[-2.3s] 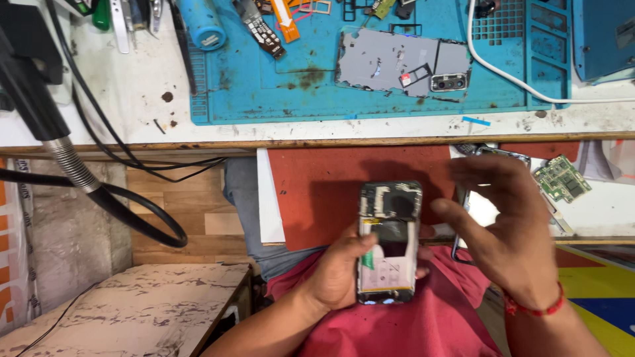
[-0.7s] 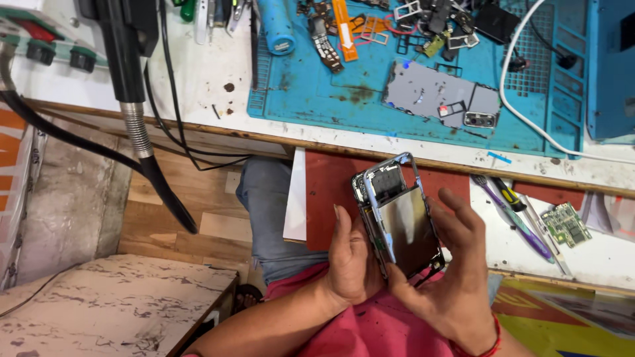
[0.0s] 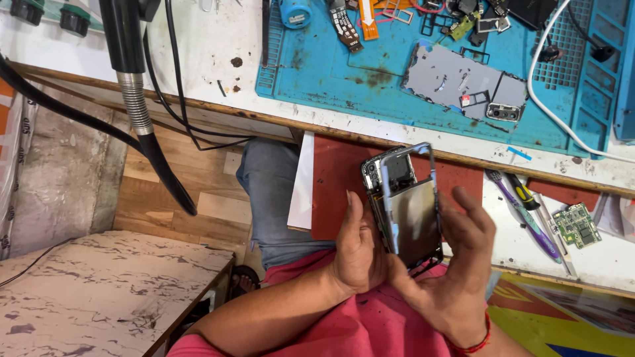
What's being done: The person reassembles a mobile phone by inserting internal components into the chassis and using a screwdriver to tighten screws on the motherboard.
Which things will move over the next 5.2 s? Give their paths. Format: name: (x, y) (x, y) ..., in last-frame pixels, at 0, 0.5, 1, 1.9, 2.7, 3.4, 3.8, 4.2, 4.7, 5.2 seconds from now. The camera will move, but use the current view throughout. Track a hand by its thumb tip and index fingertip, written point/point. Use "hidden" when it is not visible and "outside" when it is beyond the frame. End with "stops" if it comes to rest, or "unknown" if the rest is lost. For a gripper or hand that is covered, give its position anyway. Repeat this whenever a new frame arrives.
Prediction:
vivo smartphone body: (389, 206) (398, 212) (403, 213) (423, 268) (446, 278) (428, 255) (404, 216) (404, 216) (412, 209) (422, 202)
light blue phone frame with shiny panel: (411, 213) (403, 214) (405, 214) (425, 268) (448, 278) (430, 255) (406, 216) (406, 216) (416, 209) (426, 200)
left hand: (348, 192)/(419, 190) (350, 193)/(417, 185) (377, 201)/(423, 190) (419, 270)/(446, 246) (446, 284)/(470, 278) (419, 251)/(451, 237) (404, 216)/(427, 198) (406, 214)/(414, 211) (402, 207)/(409, 206) (404, 202)/(411, 196)
right hand: (392, 256)/(453, 208) (387, 256)/(435, 210) (385, 258)/(434, 210) (469, 220)/(448, 215) (460, 233)/(461, 197) (492, 236)/(498, 192) (433, 257)/(422, 240) (448, 250)/(431, 242) (454, 273)/(478, 228) (437, 238)/(441, 210)

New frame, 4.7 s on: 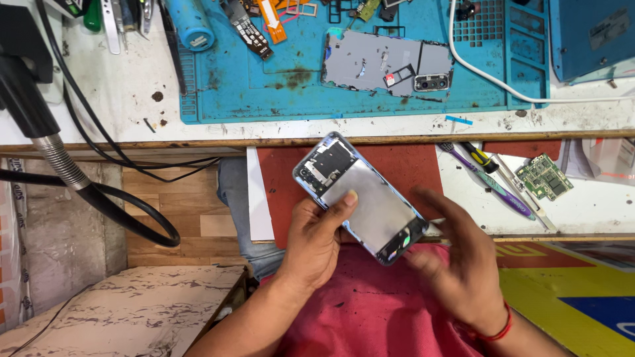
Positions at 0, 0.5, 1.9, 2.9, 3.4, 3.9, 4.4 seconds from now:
vivo smartphone body: (360, 198) (367, 189) (386, 276) (379, 284) (379, 284) (365, 282) (362, 262)
light blue phone frame with shiny panel: (360, 198) (367, 187) (386, 266) (379, 279) (379, 279) (366, 276) (363, 245)
left hand: (348, 199)/(358, 196) (342, 195)/(352, 187) (349, 270)/(361, 256) (363, 291)/(370, 273) (356, 290)/(364, 276) (340, 284)/(347, 267) (321, 267)/(325, 249)
right hand: (411, 254)/(431, 203) (394, 221)/(390, 193) (421, 279)/(406, 263) (406, 295)/(394, 269) (402, 303)/(392, 265) (413, 292)/(400, 269) (405, 272)/(401, 248)

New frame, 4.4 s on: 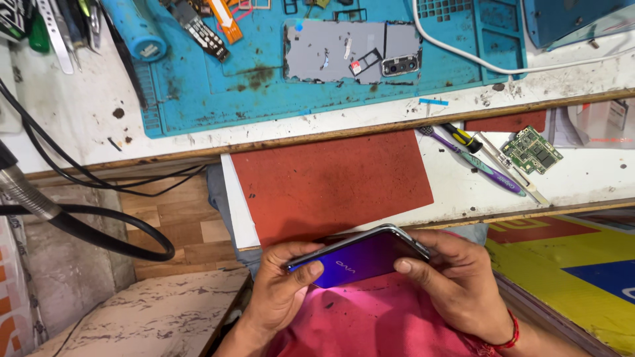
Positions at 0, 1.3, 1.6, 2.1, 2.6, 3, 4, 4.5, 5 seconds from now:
vivo smartphone body: (357, 258) (393, 259) (391, 259) (343, 213) (346, 191) (346, 189) (363, 202) (370, 220) (381, 224)
light blue phone frame with shiny panel: (357, 240) (394, 244) (391, 245) (343, 211) (345, 190) (346, 188) (363, 201) (370, 219) (380, 221)
left hand: (315, 267)/(318, 249) (376, 279)/(373, 261) (370, 279)/(370, 262) (325, 222)/(305, 194) (323, 214)/(318, 187) (325, 203)/(324, 182) (335, 218)/(328, 196) (343, 224)/(336, 206) (358, 229)/(352, 214)
right hand: (403, 264)/(398, 239) (417, 242)/(403, 214) (408, 239)/(394, 213) (395, 230)/(389, 204) (372, 198)/(360, 175) (373, 194)/(361, 175) (389, 212)/(385, 191) (387, 232)/(373, 210) (401, 223)/(393, 204)

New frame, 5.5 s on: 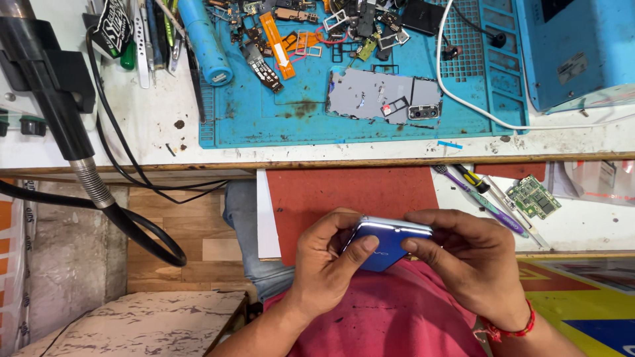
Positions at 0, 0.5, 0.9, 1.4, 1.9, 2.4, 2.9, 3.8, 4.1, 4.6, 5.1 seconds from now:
vivo smartphone body: (385, 243) (386, 261) (382, 268) (390, 253) (394, 238) (407, 253) (411, 308) (384, 269) (391, 285) (412, 306) (387, 255)
light blue phone frame with shiny panel: (389, 228) (389, 239) (384, 243) (390, 250) (396, 236) (425, 244) (433, 301) (405, 268) (408, 283) (439, 305) (414, 253)
left hand: (370, 241)/(370, 228) (369, 253)/(369, 241) (370, 257)/(371, 242) (388, 261)/(381, 233) (402, 264)/(364, 215) (420, 302)/(396, 207) outside/(416, 258) (405, 298)/(386, 232) (398, 270)/(390, 233) (431, 323)/(395, 241) (377, 240)/(370, 209)
right hand: (413, 245)/(410, 216) (413, 253)/(404, 230) (415, 264)/(405, 236) (413, 261)/(407, 239) (411, 252)/(408, 228) (474, 285)/(435, 205) (473, 341)/(387, 262) (434, 263)/(411, 231) (423, 322)/(422, 211) (447, 319)/(430, 253) (443, 249)/(405, 208)

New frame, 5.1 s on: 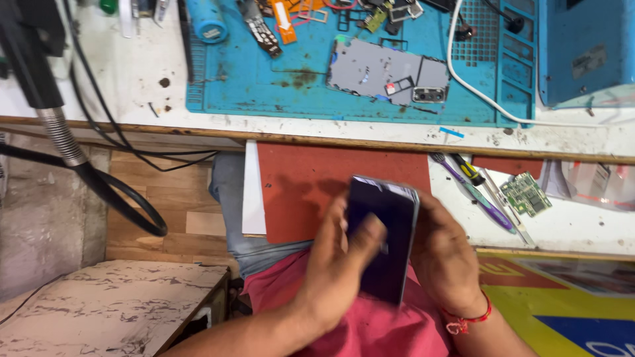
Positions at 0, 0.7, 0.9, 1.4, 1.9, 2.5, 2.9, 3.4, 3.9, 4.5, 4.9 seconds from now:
vivo smartphone body: (381, 240) (370, 195) (362, 190) (358, 188) (393, 202) (398, 210) (360, 188) (383, 203) (385, 207) (382, 208) (371, 207)
light blue phone frame with shiny panel: (409, 240) (383, 193) (376, 184) (363, 180) (395, 196) (398, 209) (360, 180) (383, 200) (385, 206) (382, 207) (371, 205)
left hand: (372, 223)/(367, 192) (340, 178)/(343, 155) (330, 172)/(335, 153) (317, 166)/(332, 159) (343, 196)/(321, 162) (382, 214)/(382, 194) (341, 198)/(332, 176) (340, 208)/(338, 191) (342, 213)/(340, 198) (342, 214)/(339, 196) (361, 223)/(366, 218)
right hand: (441, 238)/(404, 193) (396, 229)/(404, 204) (392, 233)/(420, 193) (379, 237)/(404, 202) (418, 215)/(437, 202) (401, 222)/(411, 199) (379, 205)/(380, 191) (397, 214)/(403, 196) (401, 218)/(409, 201) (397, 220)/(415, 208) (396, 227)/(410, 210)

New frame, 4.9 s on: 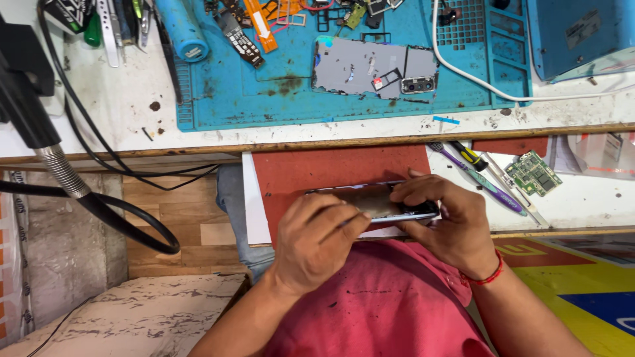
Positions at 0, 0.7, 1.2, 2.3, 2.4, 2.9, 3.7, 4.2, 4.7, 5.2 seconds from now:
vivo smartphone body: (371, 204) (361, 234) (380, 243) (343, 218) (341, 210) (385, 218) (362, 211) (354, 206) (330, 197) (333, 204)
light blue phone frame with shiny panel: (371, 202) (361, 234) (380, 243) (345, 218) (341, 210) hidden hidden hidden hidden hidden
left hand: (362, 222)/(365, 216) (355, 250)/(368, 214) (381, 260)/(393, 232) (326, 226)/(353, 188) (332, 241)/(336, 183) (350, 218)/(352, 185) (355, 200)/(374, 193) (325, 184)/(370, 176) (306, 175)/(347, 158) (311, 186)/(352, 163)
right hand: (399, 221)/(412, 203) (402, 258)/(409, 217) (419, 220)/(420, 207) (367, 289)/(383, 230) (353, 291)/(365, 220) (416, 248)/(401, 203) (496, 195)/(501, 199) (403, 240)/(408, 232) (422, 220)/(436, 219) (374, 247)/(367, 213)

